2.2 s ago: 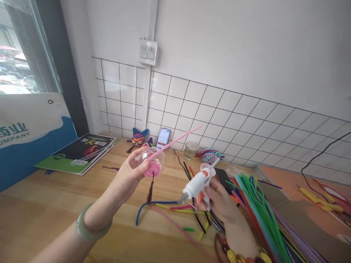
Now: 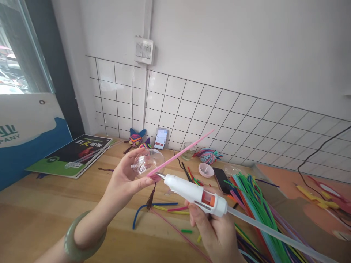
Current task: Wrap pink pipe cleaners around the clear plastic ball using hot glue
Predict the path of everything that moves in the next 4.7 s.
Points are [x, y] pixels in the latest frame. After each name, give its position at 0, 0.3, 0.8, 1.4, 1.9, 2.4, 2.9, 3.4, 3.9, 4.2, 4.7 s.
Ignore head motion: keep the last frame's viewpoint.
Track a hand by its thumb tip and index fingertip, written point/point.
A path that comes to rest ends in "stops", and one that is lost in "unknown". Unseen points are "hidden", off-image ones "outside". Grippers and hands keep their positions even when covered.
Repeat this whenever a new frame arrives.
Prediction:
clear plastic ball with tassel: [149, 164] [150, 165] [150, 165] [150, 165] [150, 165] [150, 165] [143, 158] [147, 163] [163, 183] stops
pink pipe cleaner: [172, 159] [173, 159] [173, 159] [173, 159] [172, 160] [172, 158] [157, 145] [160, 152] [174, 186] [170, 187] [168, 188]
white hot glue gun: [196, 195] [196, 194] [195, 193] [196, 193] [196, 193] [201, 189] [181, 194] [152, 236] [156, 233] stops
left hand: [154, 177]/[145, 150] [155, 176]/[146, 150] [154, 177]/[145, 150] [155, 177]/[145, 151] [155, 177]/[146, 151] [155, 175]/[146, 150] [144, 158]/[141, 146] [148, 163]/[146, 151] [168, 188]/[164, 167] [165, 184]/[162, 166] [166, 179]/[162, 166]
right hand: [191, 204]/[191, 195] [191, 203]/[189, 200] [190, 202]/[190, 197] [190, 202]/[190, 198] [190, 202]/[190, 199] [197, 197]/[189, 198] [187, 192]/[181, 202] [163, 217]/[169, 224] [189, 192]/[178, 182] [187, 195]/[175, 187] [182, 197]/[173, 187]

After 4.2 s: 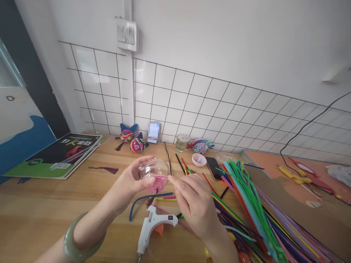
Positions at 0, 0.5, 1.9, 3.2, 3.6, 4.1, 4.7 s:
clear plastic ball with tassel: [154, 174] [155, 173] [158, 175] [160, 173] [160, 174] [161, 176] [159, 179]
left hand: [157, 176]/[154, 159] [158, 171]/[154, 159] [157, 168]/[159, 165] [163, 175]/[159, 166] [162, 174]/[160, 167] [156, 166]/[161, 170] [160, 170]/[156, 172]
right hand: [179, 185]/[167, 178] [174, 187]/[164, 178] [161, 185]/[164, 173] [166, 182]/[166, 170] [167, 181]/[167, 170] [168, 182]/[167, 171] [161, 190]/[159, 177]

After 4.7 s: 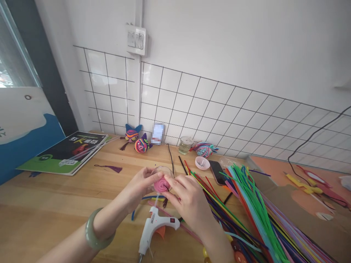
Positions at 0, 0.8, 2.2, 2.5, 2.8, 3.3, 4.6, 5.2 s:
clear plastic ball with tassel: [162, 180] [161, 177] [164, 179] [165, 180] [163, 182] [161, 186] [153, 169] [146, 161]
pink pipe cleaner: [162, 185] [161, 181] [164, 182] [165, 183] [163, 186] [162, 191] [158, 159] [149, 148]
left hand: [164, 171]/[160, 173] [161, 168]/[158, 164] [163, 171]/[161, 169] [162, 171]/[163, 169] [160, 166]/[167, 170] [163, 179]/[164, 171] [155, 164]/[159, 161] [145, 155]/[151, 153]
right hand: [164, 191]/[163, 177] [169, 186]/[169, 171] [161, 191]/[167, 170] [164, 191]/[167, 172] [163, 195]/[165, 172] [160, 201]/[160, 175] [184, 183]/[179, 185] [159, 239]/[165, 227]

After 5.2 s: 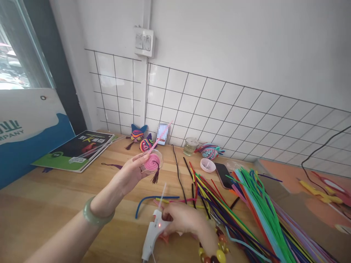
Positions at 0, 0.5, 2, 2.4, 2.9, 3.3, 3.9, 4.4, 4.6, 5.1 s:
pink pipe cleaner: [155, 148] [156, 146] [168, 148] [169, 148] [169, 146] [169, 146] [169, 146] [169, 146] [168, 145] [165, 142]
white hot glue gun: [155, 229] [194, 186] [196, 175] [197, 176] [198, 176] [198, 176] [198, 176] [198, 175] [198, 174] [205, 168]
left hand: [151, 155]/[157, 153] [152, 156]/[155, 150] [155, 165]/[155, 147] [155, 166]/[154, 147] [155, 166]/[154, 147] [155, 167]/[154, 147] [154, 166]/[154, 147] [155, 166]/[155, 147] [154, 166]/[155, 147] [152, 162]/[153, 146]
right hand: [163, 241]/[170, 229] [197, 187]/[190, 187] [194, 181]/[189, 186] [195, 182]/[193, 194] [196, 182]/[197, 197] [196, 183]/[197, 198] [194, 182]/[194, 193] [195, 182]/[192, 190] [196, 181]/[192, 189] [207, 171]/[195, 188]

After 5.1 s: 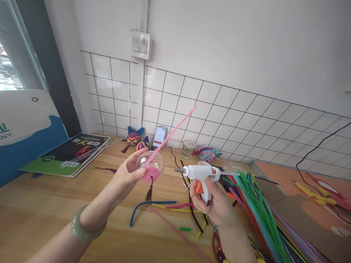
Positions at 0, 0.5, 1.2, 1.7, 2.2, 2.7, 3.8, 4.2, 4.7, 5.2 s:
clear plastic ball with tassel: [151, 166] [150, 165] [161, 188] [160, 181] [161, 179] [162, 179] [167, 184] stops
pink pipe cleaner: [161, 146] [160, 145] [168, 188] [161, 187] [161, 185] [162, 185] [167, 188] [167, 190] stops
white hot glue gun: [201, 174] [155, 232] [159, 231] stops
left hand: [147, 167]/[149, 150] [148, 165]/[149, 150] [164, 190]/[165, 168] [160, 178]/[160, 163] [159, 177]/[159, 161] [159, 175]/[160, 163] [164, 180]/[166, 170] [162, 176]/[169, 174] [164, 179]/[165, 173] [165, 181]/[166, 174]
right hand: [204, 177]/[192, 194] [155, 244]/[167, 237] [190, 184]/[178, 179] [182, 191]/[171, 183] [181, 192]/[170, 183] [181, 194]/[169, 181] [177, 191]/[171, 179] [178, 192]/[171, 181] stops

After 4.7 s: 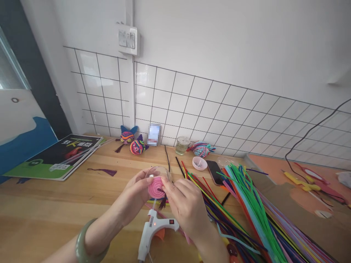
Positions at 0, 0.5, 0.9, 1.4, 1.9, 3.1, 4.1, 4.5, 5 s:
left hand: [155, 176]/[156, 170] [155, 179]/[157, 171] [157, 176]/[157, 171] [151, 170]/[160, 174] [157, 175]/[158, 175] [155, 179]/[158, 171] [154, 177]/[158, 169] [153, 175]/[160, 171] [151, 174]/[161, 168]
right hand: [167, 188]/[160, 180] [167, 188]/[160, 180] [165, 188]/[160, 180] [164, 188]/[159, 181] [163, 189]/[157, 184] [165, 185]/[160, 177] [167, 181]/[166, 185] [170, 182]/[164, 181] [169, 184]/[162, 180]

